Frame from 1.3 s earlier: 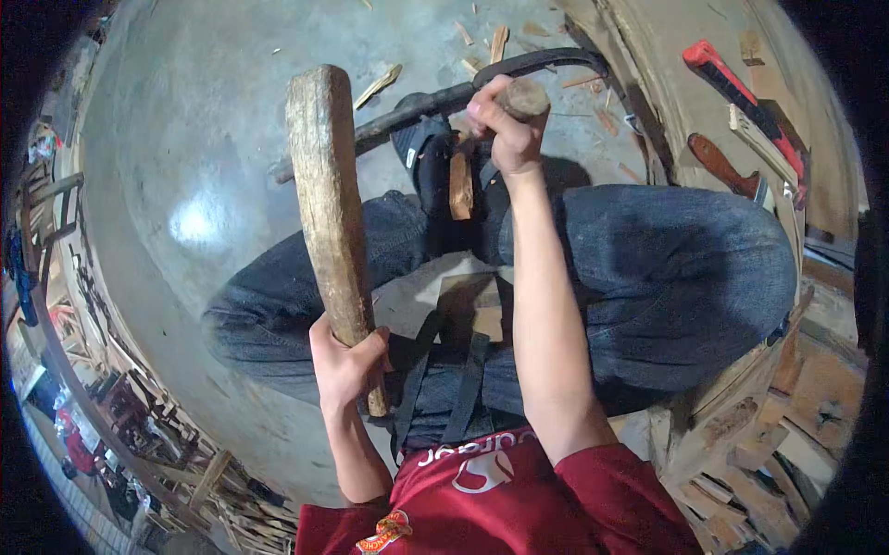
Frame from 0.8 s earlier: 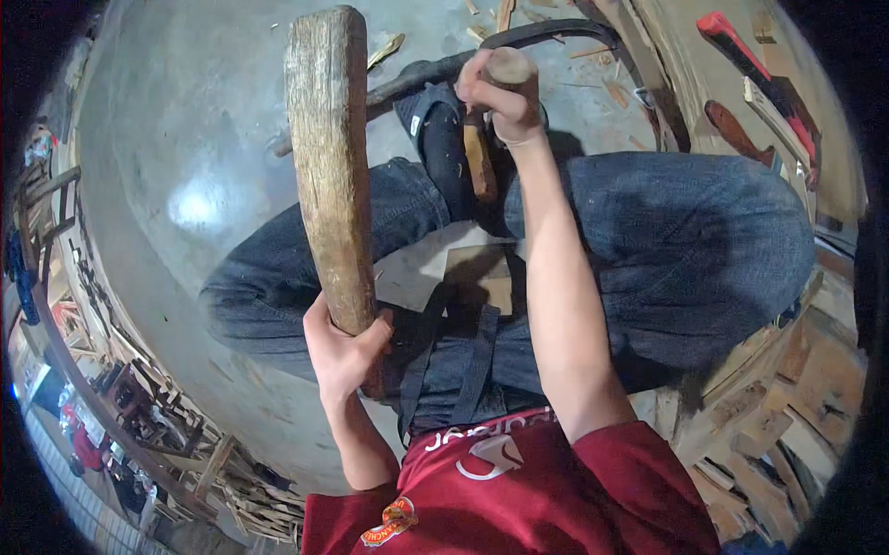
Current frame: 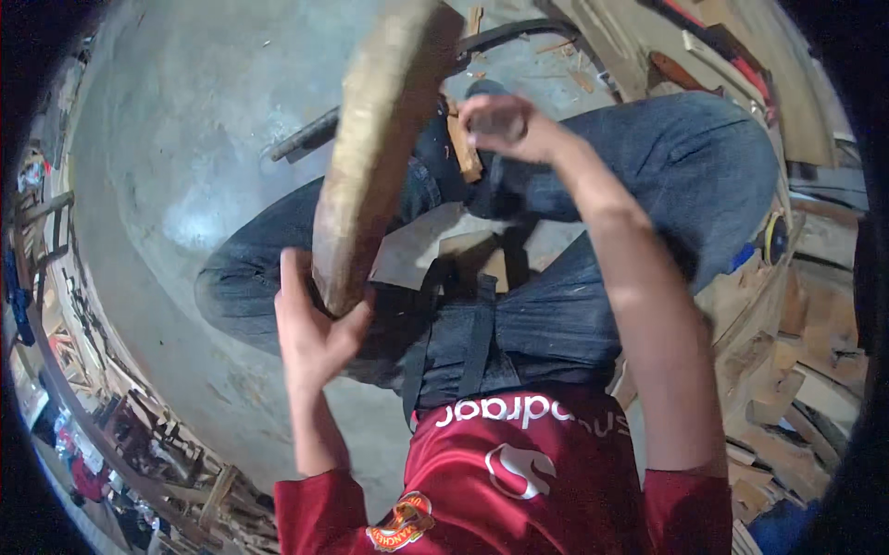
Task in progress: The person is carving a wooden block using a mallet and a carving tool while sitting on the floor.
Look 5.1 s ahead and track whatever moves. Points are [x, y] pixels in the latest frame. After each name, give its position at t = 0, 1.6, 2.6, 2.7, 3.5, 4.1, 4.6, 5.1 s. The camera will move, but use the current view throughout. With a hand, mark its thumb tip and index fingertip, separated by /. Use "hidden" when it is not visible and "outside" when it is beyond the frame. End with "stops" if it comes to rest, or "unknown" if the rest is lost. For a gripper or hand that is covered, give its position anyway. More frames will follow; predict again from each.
thick wooden club mallet: [369, 160] [420, 243] [449, 242] [402, 205] [433, 265] [373, 240] [180, 306] hidden
wide chisel with wooden handle: [483, 122] [480, 147] [494, 125] [486, 125] [481, 145] [469, 135] [549, 24] [591, 6]
left hand: [363, 284]/[321, 258] [366, 296]/[373, 236] [389, 261]/[384, 202] [387, 257]/[375, 198] [386, 288]/[383, 230] [360, 295]/[344, 232] [212, 330]/[203, 326] [219, 335]/[226, 330]
right hand: [466, 143]/[465, 125] [464, 162]/[469, 140] [474, 143]/[478, 127] [473, 143]/[478, 126] [467, 169]/[470, 139] [462, 161]/[457, 136] [531, 17]/[534, 6] outside

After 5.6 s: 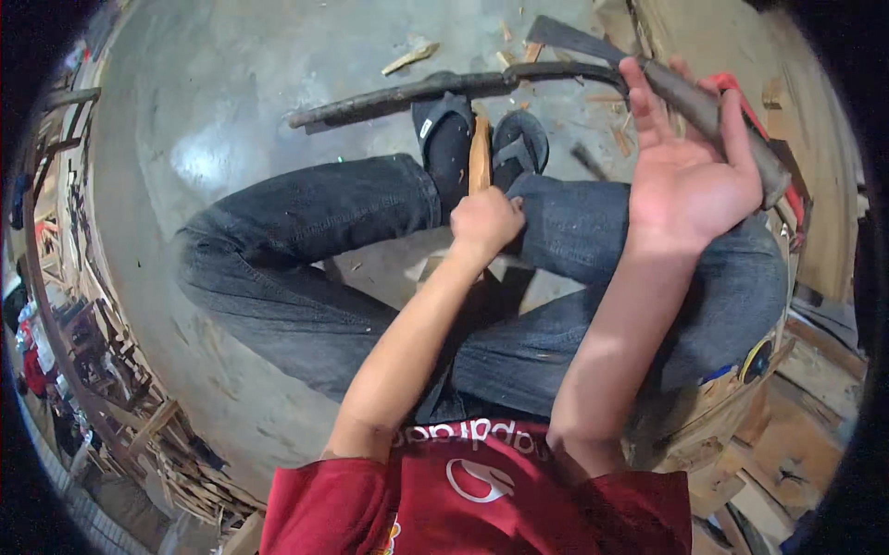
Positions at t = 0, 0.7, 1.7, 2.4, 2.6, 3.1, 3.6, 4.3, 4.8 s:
wide chisel with wooden handle: [664, 90] [687, 92] [676, 93] [545, 108] [539, 106] [497, 98] [487, 94] [498, 109] [503, 107]
left hand: [518, 202]/[489, 219] [477, 202]/[450, 205] [484, 186]/[474, 206] [485, 178]/[463, 194] [485, 181]/[459, 194] [485, 183]/[463, 193] [300, 196]/[293, 179] [252, 302]/[262, 289] [503, 173]/[484, 192]
right hand: [734, 98]/[700, 69] [774, 143]/[741, 96] [737, 106]/[708, 82] [515, 96]/[518, 97] [514, 99]/[513, 100] [471, 106]/[475, 104] [454, 110]/[465, 105] [473, 113]/[480, 119] [476, 114]/[483, 117]

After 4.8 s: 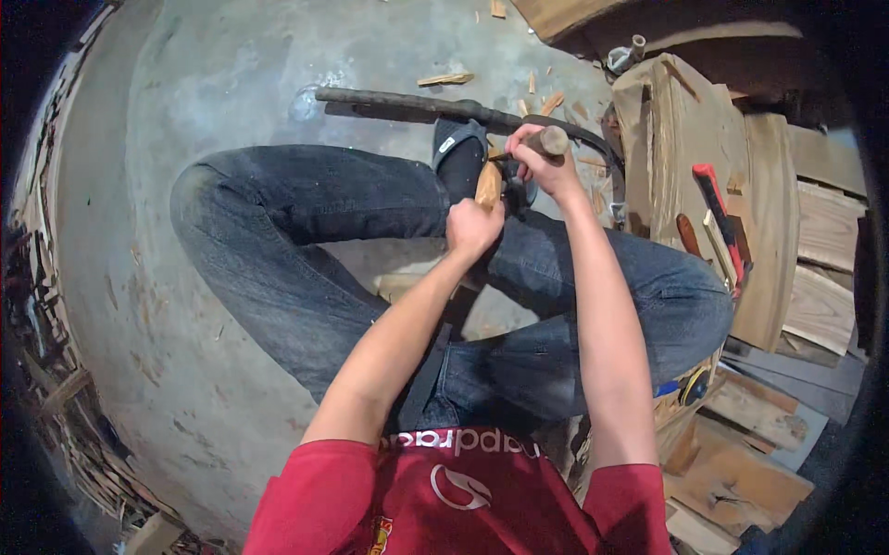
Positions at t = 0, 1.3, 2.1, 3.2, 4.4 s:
thick wooden club mallet: hidden [296, 287] [95, 204] [490, 172] [106, 251]
wide chisel with wooden handle: [532, 147] [546, 136] [521, 132] [520, 144] [531, 143]
left hand: [501, 204]/[475, 217] [273, 301]/[256, 297] [124, 212]/[114, 205] [443, 231]/[481, 139] [134, 265]/[84, 244]
right hand: [509, 146]/[511, 151] [547, 119]/[542, 124] [501, 128]/[502, 129] [484, 140]/[493, 122] [517, 139]/[519, 139]

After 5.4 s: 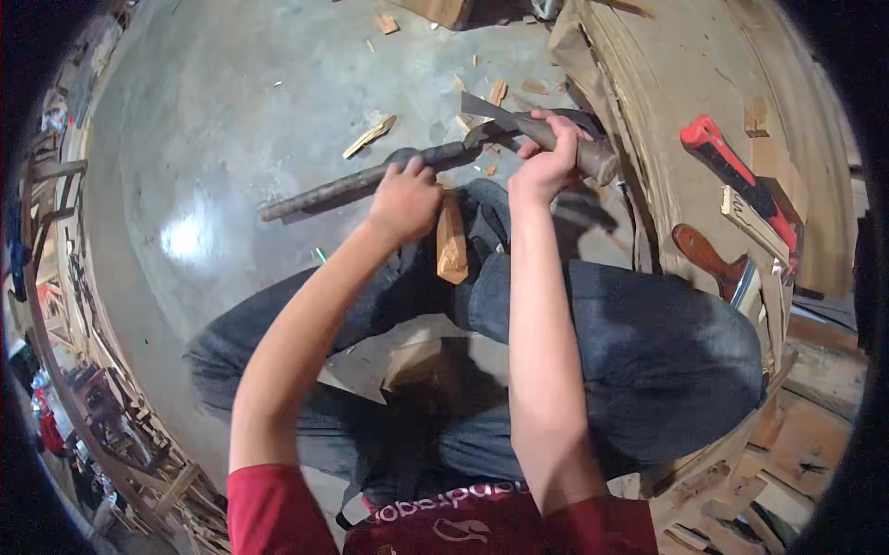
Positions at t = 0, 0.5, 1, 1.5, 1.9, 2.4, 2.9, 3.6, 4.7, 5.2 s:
thick wooden club mallet: hidden hidden hidden hidden hidden [158, 399] [209, 234] [262, 289] [373, 362] [314, 301]
wide chisel with wooden handle: [539, 132] [539, 133] [456, 154] [444, 142] [432, 154] [430, 148] [420, 143] [427, 168] hidden [425, 187]
left hand: [423, 209]/[420, 202] [351, 204]/[346, 197] [187, 374]/[189, 367] [281, 380]/[284, 383] [289, 365]/[290, 370] [148, 369]/[150, 370] [258, 88]/[248, 73] [293, 263]/[252, 208] [392, 362]/[348, 322] [329, 314]/[327, 270]
right hand: [558, 117]/[553, 118] [546, 116]/[541, 120] [424, 152]/[433, 155] [418, 150]/[428, 154] [405, 162]/[414, 166] [405, 159]/[418, 167] [397, 146]/[414, 162] [400, 184]/[413, 171] [428, 197]/[426, 165] [424, 205]/[421, 188]

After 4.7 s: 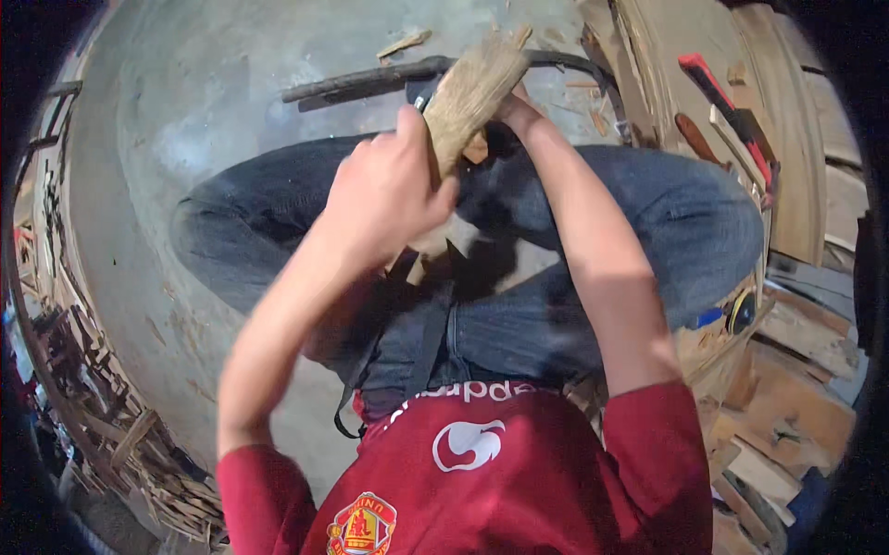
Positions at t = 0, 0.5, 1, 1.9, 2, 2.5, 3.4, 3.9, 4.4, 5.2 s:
thick wooden club mallet: [424, 173] [369, 115] [405, 128] [173, 278] hidden hidden hidden hidden hidden hidden
wide chisel with wooden handle: hidden [465, 75] [492, 60] [539, 37] [542, 42] [537, 45] [508, 61] [494, 65] [495, 74] [499, 84]
small orange-brown wooden block: [475, 144] [475, 144] [475, 144] [475, 144] [475, 144] [475, 144] [472, 124] [472, 129] [473, 144] [473, 144]
left hand: [444, 175]/[409, 128] [377, 135]/[397, 83] [395, 138]/[427, 86] [175, 267]/[158, 263] [231, 289]/[226, 288] [154, 215]/[154, 206] [487, 154]/[458, 154] [489, 150]/[460, 153] [296, 116]/[288, 100] [304, 280]/[297, 276]
right hand: [461, 89]/[461, 66] [462, 88]/[459, 77] [461, 100]/[451, 94] [532, 22]/[524, 31] [532, 21]/[524, 31] [531, 22]/[524, 37] [476, 56]/[483, 64] [466, 64]/[473, 68] [468, 76]/[474, 78] [474, 82]/[480, 89]

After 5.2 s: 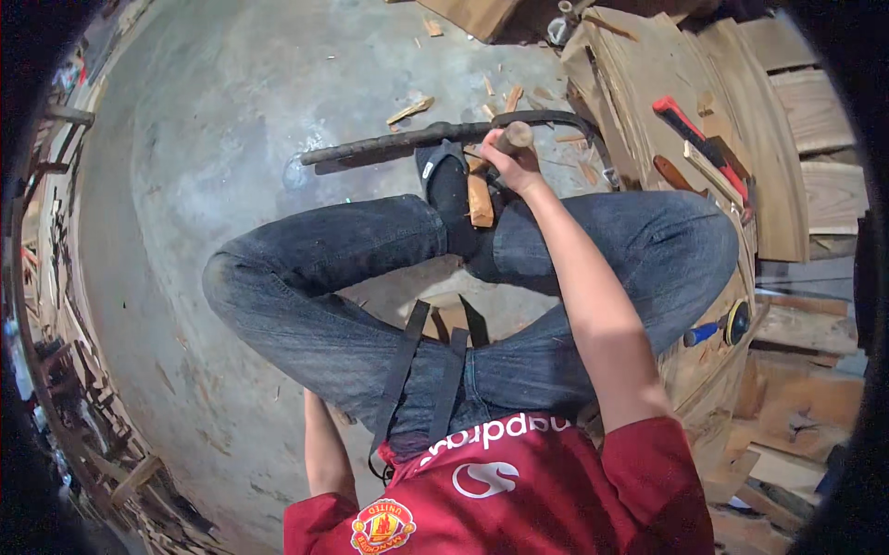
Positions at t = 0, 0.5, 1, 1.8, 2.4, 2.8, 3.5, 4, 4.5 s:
thick wooden club mallet: hidden [138, 305] [429, 100] [429, 174] [438, 187] [449, 173] [444, 179] [420, 282] [411, 228]
wide chisel with wooden handle: [500, 147] [490, 130] [491, 129] hidden hidden hidden hidden [475, 213] [468, 215]
left hand: [320, 337]/[312, 333] [141, 293]/[130, 284] [481, 99]/[448, 58] [400, 206]/[414, 155] [423, 213]/[439, 165] [430, 188]/[443, 141] [423, 197]/[453, 154] [401, 279]/[426, 247] [401, 247]/[417, 210]
right hand: [478, 147]/[483, 153] [467, 131]/[470, 135] [469, 129]/[473, 135] [462, 177]/[469, 167] [473, 169]/[471, 161] [476, 162]/[478, 140] [492, 159]/[489, 152] [467, 213]/[466, 210] [457, 208]/[465, 200]

